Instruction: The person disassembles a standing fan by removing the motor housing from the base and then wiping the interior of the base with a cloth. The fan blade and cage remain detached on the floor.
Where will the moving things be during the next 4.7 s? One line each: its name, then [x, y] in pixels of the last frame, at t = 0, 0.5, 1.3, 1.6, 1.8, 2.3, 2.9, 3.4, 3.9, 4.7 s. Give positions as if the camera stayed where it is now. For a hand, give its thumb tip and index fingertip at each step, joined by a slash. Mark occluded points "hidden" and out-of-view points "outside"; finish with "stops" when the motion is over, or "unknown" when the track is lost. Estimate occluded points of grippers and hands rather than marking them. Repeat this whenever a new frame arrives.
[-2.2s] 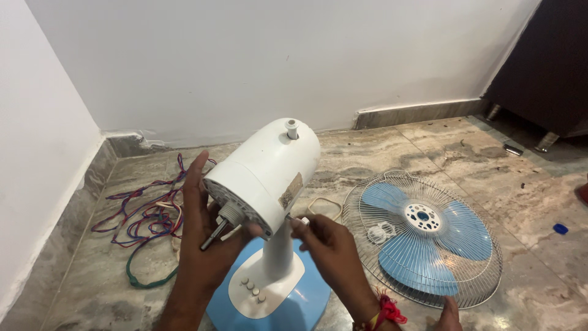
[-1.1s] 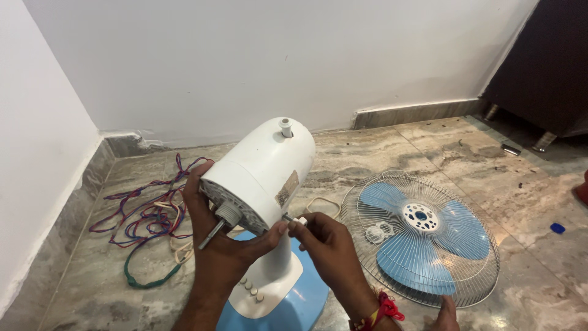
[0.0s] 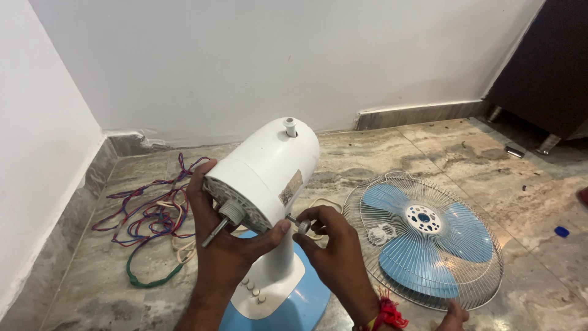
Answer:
right hand: [295, 236]/[301, 221] [301, 218]/[287, 233] [304, 218]/[295, 222] [298, 232]/[303, 220] [294, 234]/[303, 217] [306, 219]/[296, 230] [310, 213]/[300, 227] [298, 237]/[309, 224] [306, 219]/[297, 230] [304, 222]/[299, 226]

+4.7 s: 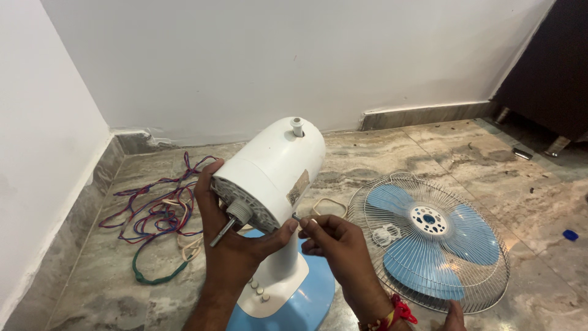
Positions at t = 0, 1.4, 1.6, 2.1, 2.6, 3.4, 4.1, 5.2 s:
bolt with white knob: [304, 221] [302, 222] [298, 220] [300, 222] [312, 227] [352, 253] [346, 228] [345, 239]
right hand: [307, 222]/[301, 226] [310, 215]/[310, 214] [308, 222]/[303, 223] [307, 224]/[317, 206] [309, 232]/[309, 223] [352, 258]/[352, 255] [346, 239]/[348, 240] [333, 235]/[340, 231]

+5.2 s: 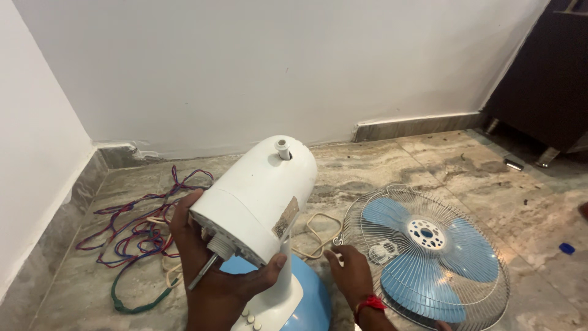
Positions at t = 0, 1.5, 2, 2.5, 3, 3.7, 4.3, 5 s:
white and blue table fan body: [271, 250] [257, 236] [253, 241] [251, 249] [247, 262] [242, 278] [238, 284] [260, 273]
left hand: [280, 260]/[199, 194] [180, 229]/[109, 208] [157, 231]/[112, 224] [148, 235]/[114, 234] [142, 247]/[124, 260] [135, 280]/[133, 299] [150, 278]/[145, 322] [194, 283]/[200, 281]
right hand: [327, 255]/[333, 250] [276, 284]/[284, 244] [283, 295]/[291, 247] [281, 297]/[290, 256] [278, 298]/[283, 258] [273, 306]/[272, 267] [269, 311]/[267, 274] [333, 233]/[345, 218]

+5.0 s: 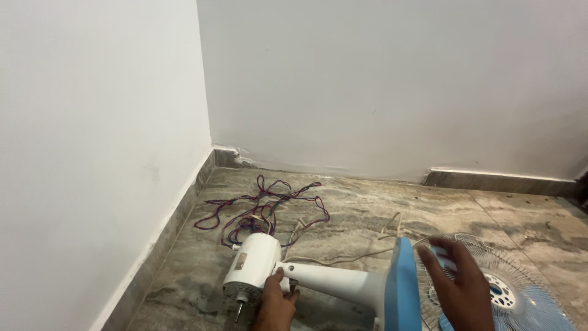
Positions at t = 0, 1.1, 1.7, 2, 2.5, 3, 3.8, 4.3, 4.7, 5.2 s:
white and blue table fan body: [331, 281] [326, 284] [323, 282] [327, 284] [329, 283] [333, 272] [343, 276] [336, 279] [331, 282] [323, 285]
left hand: [277, 272]/[279, 274] [280, 273]/[281, 272] [274, 269]/[274, 267] [276, 265]/[278, 263] [278, 262]/[277, 258] [274, 251]/[291, 254] [363, 287]/[332, 258] [337, 299]/[323, 276] [336, 306]/[323, 268] [324, 311]/[316, 275]
right hand: [424, 254]/[433, 246] [405, 289]/[398, 297] [390, 297]/[388, 306] [401, 297]/[399, 304] [403, 301]/[399, 306] [373, 300]/[403, 297] [340, 314]/[398, 274] [399, 298]/[415, 273] [380, 296]/[386, 273] [371, 301]/[380, 277]

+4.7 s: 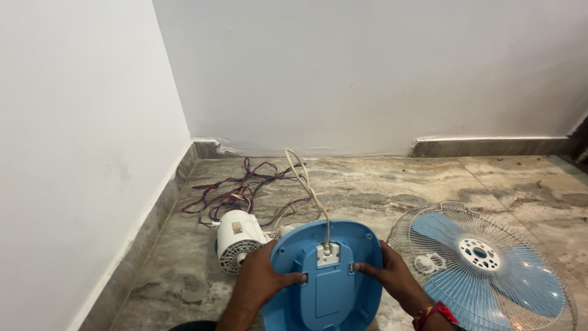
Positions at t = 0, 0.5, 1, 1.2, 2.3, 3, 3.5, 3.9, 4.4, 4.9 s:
white and blue table fan body: [303, 258] [295, 262] [296, 262] [296, 261] [294, 257] [301, 262] [310, 280] [312, 283] [310, 282] [305, 275]
left hand: [304, 281]/[292, 246] [292, 287]/[286, 253] [294, 285]/[277, 252] [294, 283]/[267, 246] [291, 275]/[259, 238] [294, 273]/[275, 221] [307, 257]/[296, 229] [305, 256]/[292, 235] [304, 255]/[291, 233] [301, 257]/[278, 222]
right hand: [353, 268]/[362, 245] [343, 274]/[355, 249] [344, 272]/[358, 250] [343, 270]/[358, 248] [341, 265]/[363, 245] [350, 262]/[366, 236] [328, 259]/[355, 227] [323, 257]/[356, 232] [320, 256]/[354, 233] [325, 265]/[369, 225]

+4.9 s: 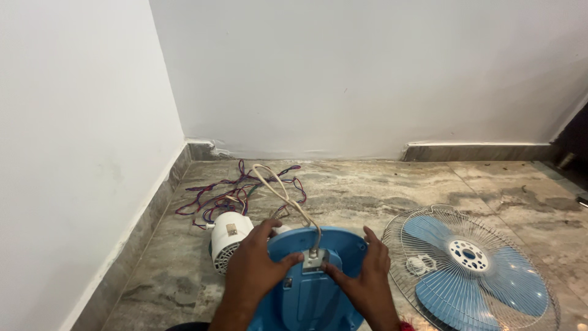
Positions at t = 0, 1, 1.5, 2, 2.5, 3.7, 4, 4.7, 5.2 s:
white and blue table fan body: [303, 278] [318, 261] [315, 250] [320, 247] [321, 244] [315, 251] [319, 268] [333, 289] [333, 292]
left hand: [299, 259]/[277, 225] [334, 236]/[320, 219] [331, 258]/[317, 228] [316, 265]/[313, 214] [315, 266]/[314, 216] [308, 262]/[302, 223] [318, 247]/[298, 213] [330, 263]/[321, 214] [316, 256]/[313, 233]
right hand: [323, 268]/[366, 228] [329, 314]/[349, 245] [330, 307]/[353, 244] [334, 303]/[353, 246] [331, 295]/[349, 250] [318, 305]/[350, 235] [331, 278]/[341, 239] [337, 266]/[351, 238] [333, 263]/[344, 242]

